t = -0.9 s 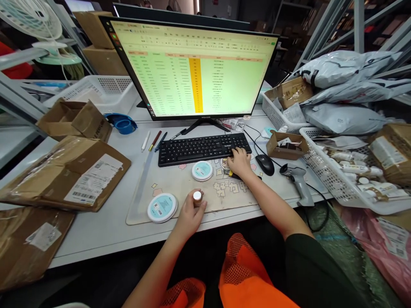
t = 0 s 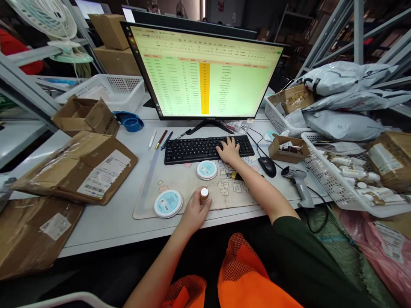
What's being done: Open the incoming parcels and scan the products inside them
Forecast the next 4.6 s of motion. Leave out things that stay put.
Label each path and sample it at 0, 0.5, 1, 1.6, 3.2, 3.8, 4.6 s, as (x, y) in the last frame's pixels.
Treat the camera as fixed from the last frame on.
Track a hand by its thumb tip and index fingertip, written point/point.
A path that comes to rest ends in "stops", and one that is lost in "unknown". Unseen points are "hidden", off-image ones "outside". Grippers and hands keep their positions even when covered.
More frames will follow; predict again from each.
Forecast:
grey barcode scanner: (299, 181) (299, 181) (299, 181) (299, 181) hidden (299, 193) (299, 193)
round white jar with blue label: (168, 204) (168, 204) (168, 204) (175, 200) (181, 220) (213, 233) (214, 257)
white jar lid: hidden hidden hidden hidden hidden (217, 242) (216, 263)
left hand: (209, 199)/(207, 189) (207, 198)/(205, 189) (207, 196)/(199, 184) (185, 200)/(180, 189) (184, 235)/(165, 216) (208, 238)/(209, 223) (204, 235)/(222, 238)
right hand: (218, 146)/(222, 142) (226, 160)/(229, 152) (226, 161)/(228, 154) (229, 161)/(226, 156) unknown

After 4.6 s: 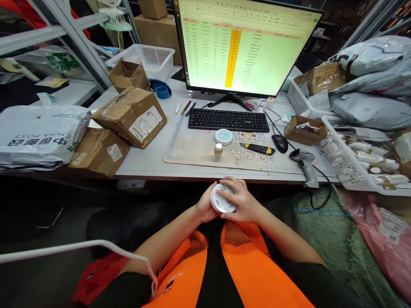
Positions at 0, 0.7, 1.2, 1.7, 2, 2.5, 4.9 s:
round white jar with blue label: (222, 198) (224, 213) (226, 197) (221, 219) (221, 198) (231, 192) (218, 200)
white jar lid: (223, 198) (225, 213) (228, 195) (241, 229) (247, 197) (248, 193) (222, 202)
left hand: (216, 181)/(230, 185) (226, 191)/(236, 202) (218, 182)/(233, 186) (224, 197)/(232, 209) (214, 179)/(234, 190) (219, 175)/(237, 181) unknown
right hand: (226, 203)/(222, 184) (231, 226)/(218, 209) (220, 207)/(222, 183) (244, 256)/(233, 251) (249, 213)/(246, 185) (255, 192)/(248, 177) (207, 220)/(221, 193)

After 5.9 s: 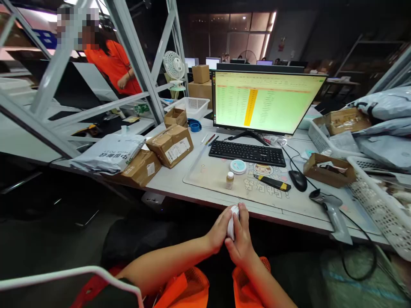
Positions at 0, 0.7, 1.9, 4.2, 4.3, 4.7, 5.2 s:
round white jar with blue label: (232, 222) (213, 197) (197, 176) stops
round white jar with blue label: (238, 166) (238, 166) (224, 206) (171, 271) (179, 258) (204, 224) (191, 223)
white jar lid: (235, 222) (216, 197) hidden hidden hidden hidden hidden
white jar lid: hidden hidden (225, 205) (166, 273) (175, 259) (203, 224) (220, 222)
left hand: (229, 207)/(238, 204) (217, 202)/(216, 182) (214, 197)/(221, 187) unknown
right hand: (227, 240)/(235, 214) (245, 187)/(237, 179) (218, 225)/(233, 207) (179, 282)/(153, 286) (186, 277)/(162, 284) (193, 234)/(196, 210) (230, 227)/(225, 204)

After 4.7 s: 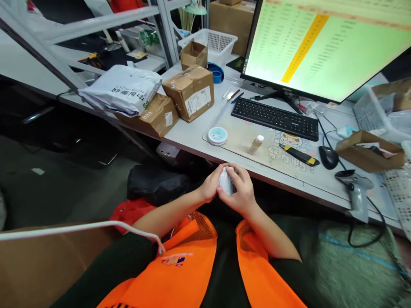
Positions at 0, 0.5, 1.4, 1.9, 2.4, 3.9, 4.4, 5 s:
round white jar with blue label: (225, 181) (213, 179) (246, 176) (247, 199) (256, 193) (271, 173) (201, 129) (192, 132)
white jar lid: (227, 181) (254, 183) (249, 176) (249, 199) (258, 193) hidden hidden hidden
left hand: (225, 163)/(232, 169) (210, 156)/(230, 166) (245, 178)/(247, 165) (244, 218)/(262, 207) (256, 208)/(266, 184) (276, 180)/(266, 160) (203, 131)/(191, 122) (194, 132)/(181, 124)
right hand: (217, 188)/(223, 167) (266, 189)/(262, 166) (249, 185)/(253, 165) (254, 179)/(242, 172) (264, 183)/(253, 168) (291, 173)/(280, 169) (295, 135)/(292, 133) (289, 127)/(291, 128)

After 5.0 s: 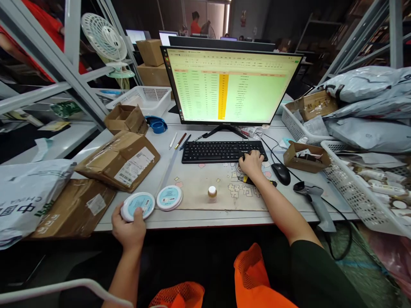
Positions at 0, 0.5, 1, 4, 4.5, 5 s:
round white jar with blue label: (138, 206) (138, 205) (138, 204) outside hidden hidden
left hand: (139, 207)/(121, 202) (142, 205)/(121, 202) (142, 206)/(120, 201) outside unknown
right hand: (242, 157)/(244, 157) (242, 160)/(245, 158) (243, 160)/(247, 157) (193, 298)/(194, 282) (190, 295)/(191, 281) (217, 273)/(214, 263)

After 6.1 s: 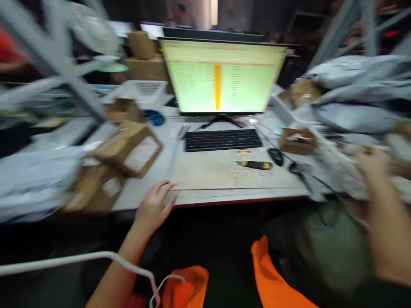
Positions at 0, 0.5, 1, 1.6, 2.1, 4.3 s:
white China Post mailer bag: (39, 182) (25, 190) (7, 201) (179, 194) (179, 196) (178, 192)

